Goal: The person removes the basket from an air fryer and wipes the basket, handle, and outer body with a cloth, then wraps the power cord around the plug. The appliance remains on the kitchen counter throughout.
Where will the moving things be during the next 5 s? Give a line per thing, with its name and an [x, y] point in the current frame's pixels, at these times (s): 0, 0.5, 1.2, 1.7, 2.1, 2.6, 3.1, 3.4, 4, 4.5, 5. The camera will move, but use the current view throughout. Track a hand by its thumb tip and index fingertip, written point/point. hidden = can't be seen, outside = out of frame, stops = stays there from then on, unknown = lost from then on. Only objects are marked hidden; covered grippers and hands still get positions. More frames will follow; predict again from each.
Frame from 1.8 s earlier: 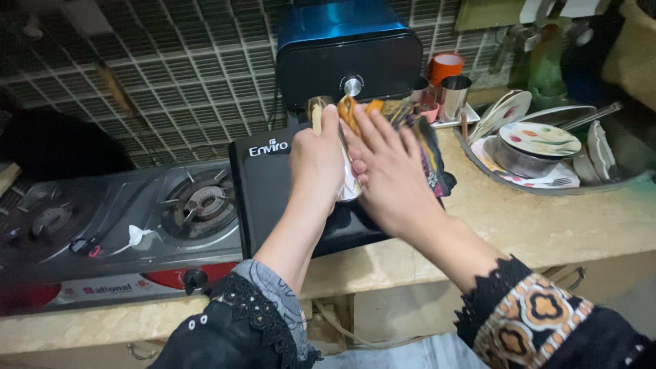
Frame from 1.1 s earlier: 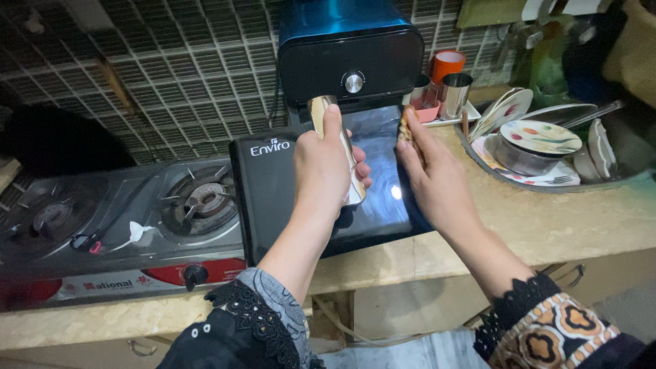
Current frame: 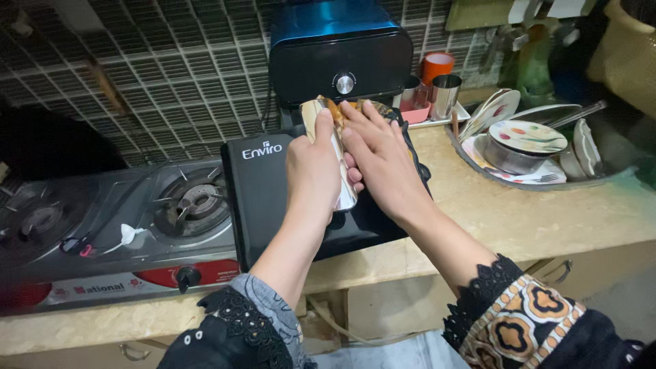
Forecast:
black air fryer basket with chrome handle: [325, 189] [330, 199] [328, 190] [328, 193] [328, 195] [336, 175] [339, 167] [370, 186] [379, 223] [408, 245] [358, 233]
orange and black patterned cloth: [377, 121] [399, 184] [409, 128] [428, 222] [358, 268] [426, 208] hidden hidden hidden hidden hidden
left hand: [322, 110]/[347, 149] [324, 118]/[344, 157] [323, 112]/[343, 145] [325, 116]/[347, 147] [320, 123]/[345, 155] [252, 110]/[294, 127] [274, 121]/[318, 140] [308, 140]/[348, 167] [329, 185]/[363, 216] [344, 233]/[357, 257] [363, 236]/[357, 245]
right hand: [350, 134]/[340, 113] [363, 226]/[356, 193] [405, 139]/[401, 124] [448, 198]/[430, 194] [385, 247]/[337, 239] [442, 168]/[409, 143] [357, 192]/[345, 186] [399, 163]/[374, 152] [347, 208]/[320, 202] [433, 196]/[407, 190] [460, 224]/[438, 221]

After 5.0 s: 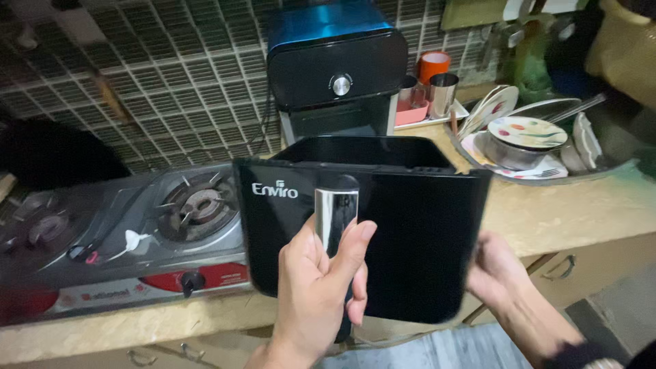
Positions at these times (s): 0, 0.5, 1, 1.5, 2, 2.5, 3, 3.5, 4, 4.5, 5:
black air fryer basket with chrome handle: [361, 225] [349, 207] [351, 194] [349, 181] [353, 173] [352, 172] [352, 170] [352, 163] [349, 154] [342, 147] [340, 142]
orange and black patterned cloth: hidden [452, 278] [444, 257] [447, 226] [445, 211] [439, 212] [430, 212] [421, 201] [414, 188] [403, 172] [397, 156]
left hand: [367, 227]/[361, 237] [376, 245]/[365, 231] [372, 236]/[368, 214] [370, 240]/[365, 201] [381, 228]/[373, 184] [381, 230]/[372, 196] [375, 234]/[371, 205] [371, 221]/[364, 200] [367, 204]/[362, 179] [359, 187]/[353, 162] [355, 172]/[348, 150]
right hand: [462, 220]/[441, 218] [418, 275]/[432, 222] [411, 247]/[438, 209] [417, 224]/[434, 185] [419, 211]/[434, 170] [417, 213]/[429, 175] [410, 212]/[423, 177] [403, 202]/[415, 165] [397, 185]/[408, 157] [387, 166]/[402, 144] [380, 147]/[412, 149]

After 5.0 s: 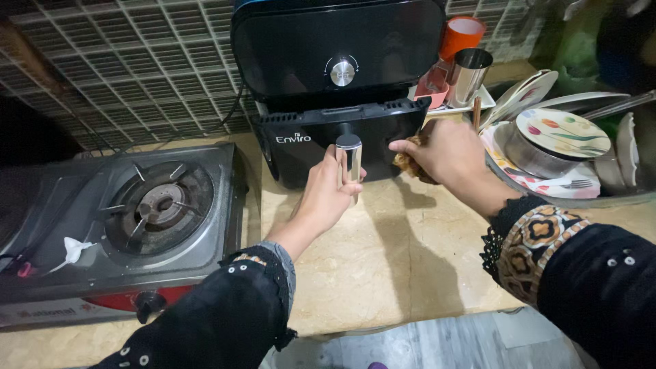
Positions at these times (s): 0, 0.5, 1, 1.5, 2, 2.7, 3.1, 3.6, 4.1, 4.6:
orange and black patterned cloth: [412, 161] [428, 130] [442, 147] [436, 133] [431, 130] [426, 133] [420, 135] [424, 140] [424, 128] [424, 125]
blue and black air fryer: [336, 47] [336, 47] [336, 47] [341, 54] [340, 56] [338, 56] [335, 53] [335, 45] [340, 29] [345, 36]
left hand: [359, 185]/[352, 155] [353, 175]/[344, 148] [356, 171]/[333, 144] [293, 144]/[245, 89] [287, 135]/[261, 101] [284, 134]/[263, 105] [282, 135]/[260, 106] [286, 136]/[257, 101] [311, 114]/[259, 63] [317, 120]/[237, 47]
right hand: [391, 149]/[432, 152] [401, 126]/[422, 75] [404, 140]/[431, 125] [403, 128]/[408, 87] [399, 127]/[433, 81] [400, 121]/[422, 111] [395, 124]/[422, 113] [393, 127]/[421, 94] [396, 112]/[412, 70] [389, 109]/[400, 64]

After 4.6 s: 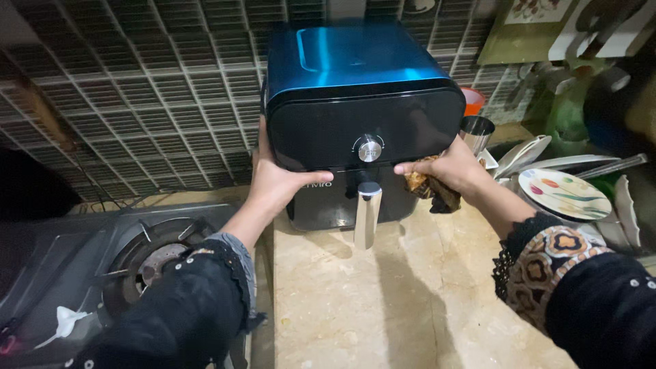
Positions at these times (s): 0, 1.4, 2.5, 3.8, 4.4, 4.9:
black air fryer basket with chrome handle: [354, 199] [358, 241] [385, 313] [385, 306] stops
orange and black patterned cloth: [430, 188] [451, 224] [501, 307] [540, 325] outside [439, 220]
blue and black air fryer: [361, 113] [368, 144] [399, 211] stops
left hand: [329, 180]/[258, 114] [330, 222]/[270, 146] [356, 313]/[291, 227] [330, 345]/[249, 268] [295, 343]/[261, 241] [269, 315]/[252, 234]
right hand: [397, 173]/[406, 132] [417, 209]/[445, 157] [464, 288]/[491, 241] [556, 259]/[514, 272] outside [418, 256]/[416, 221]

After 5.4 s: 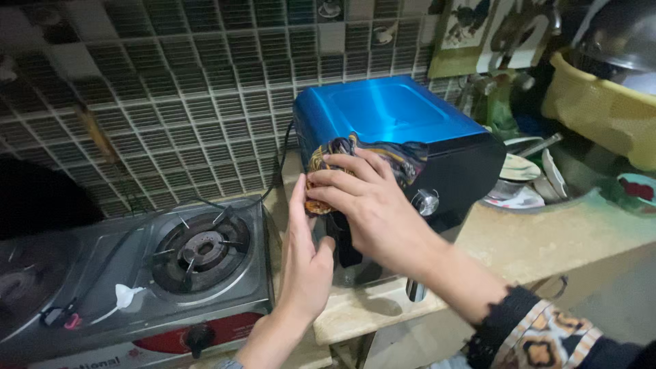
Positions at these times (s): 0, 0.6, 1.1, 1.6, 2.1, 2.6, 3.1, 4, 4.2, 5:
orange and black patterned cloth: [359, 164] [393, 155] [468, 139] [494, 209] [464, 112] [347, 147] [443, 118] [339, 174] [316, 168] [417, 91]
left hand: [328, 239]/[299, 175] [339, 222]/[321, 163] [336, 222]/[328, 169] [332, 220]/[325, 170] [328, 215]/[324, 172] [322, 212]/[323, 181] [322, 215]/[328, 174] [327, 208]/[311, 176] [323, 205]/[298, 178] [328, 205]/[333, 169]
right hand: [346, 213]/[310, 191] [413, 174]/[386, 149] [480, 160]/[466, 132] [491, 202]/[487, 192] [494, 135]/[469, 96] [367, 160]/[334, 145] [466, 122]/[448, 110] [381, 171]/[333, 160] [335, 168]/[299, 157] [428, 98]/[425, 93]

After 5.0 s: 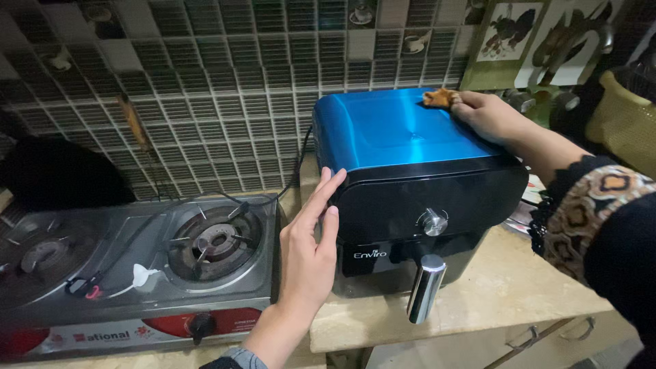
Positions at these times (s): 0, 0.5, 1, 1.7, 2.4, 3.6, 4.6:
orange and black patterned cloth: [443, 99] [515, 157] [524, 167] [383, 183] [439, 187] [425, 189] [460, 218]
left hand: [333, 207]/[341, 171] [333, 211]/[337, 173] [332, 209]/[341, 172] [326, 207]/[334, 171] [320, 214]/[335, 170] [323, 216]/[335, 172] [422, 220]/[329, 169]
right hand: [454, 107]/[451, 102] [522, 160]/[502, 159] [514, 203]/[533, 160] [403, 236]/[360, 212] [460, 224]/[421, 206] [444, 238]/[414, 228] [457, 237]/[452, 216]

